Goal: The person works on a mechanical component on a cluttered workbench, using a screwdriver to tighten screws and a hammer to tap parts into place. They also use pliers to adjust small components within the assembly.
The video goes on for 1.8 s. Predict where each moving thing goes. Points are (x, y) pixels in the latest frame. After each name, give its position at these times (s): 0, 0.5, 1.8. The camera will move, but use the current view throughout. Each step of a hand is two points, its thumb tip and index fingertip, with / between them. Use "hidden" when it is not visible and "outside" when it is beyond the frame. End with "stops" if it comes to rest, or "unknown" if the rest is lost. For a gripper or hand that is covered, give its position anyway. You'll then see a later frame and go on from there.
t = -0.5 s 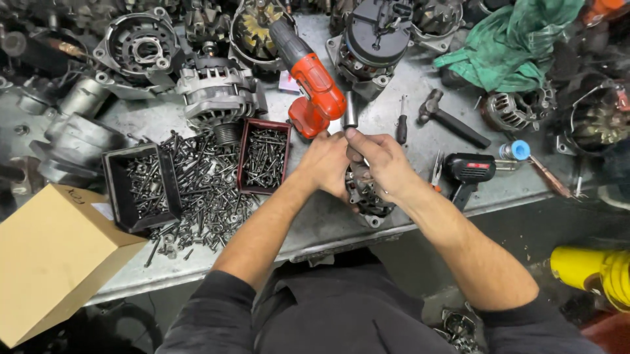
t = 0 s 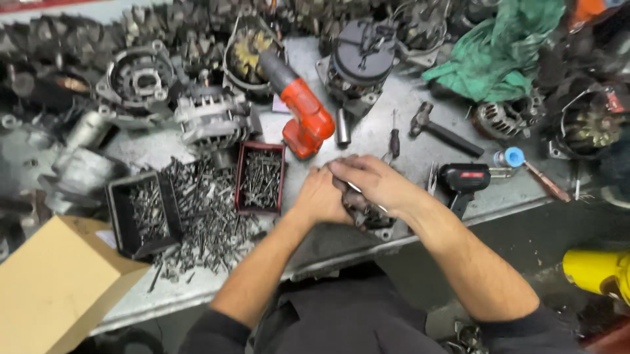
silver alternator with exposed rectifier: (367, 205) (365, 197) (351, 255)
thin silver metal tool: (366, 198) hidden (427, 122)
left hand: (357, 227)/(353, 165) (354, 239)/(318, 176) (326, 223)/(343, 219)
right hand: (333, 164)/(345, 187) (432, 108)/(437, 117) (386, 281)/(384, 224)

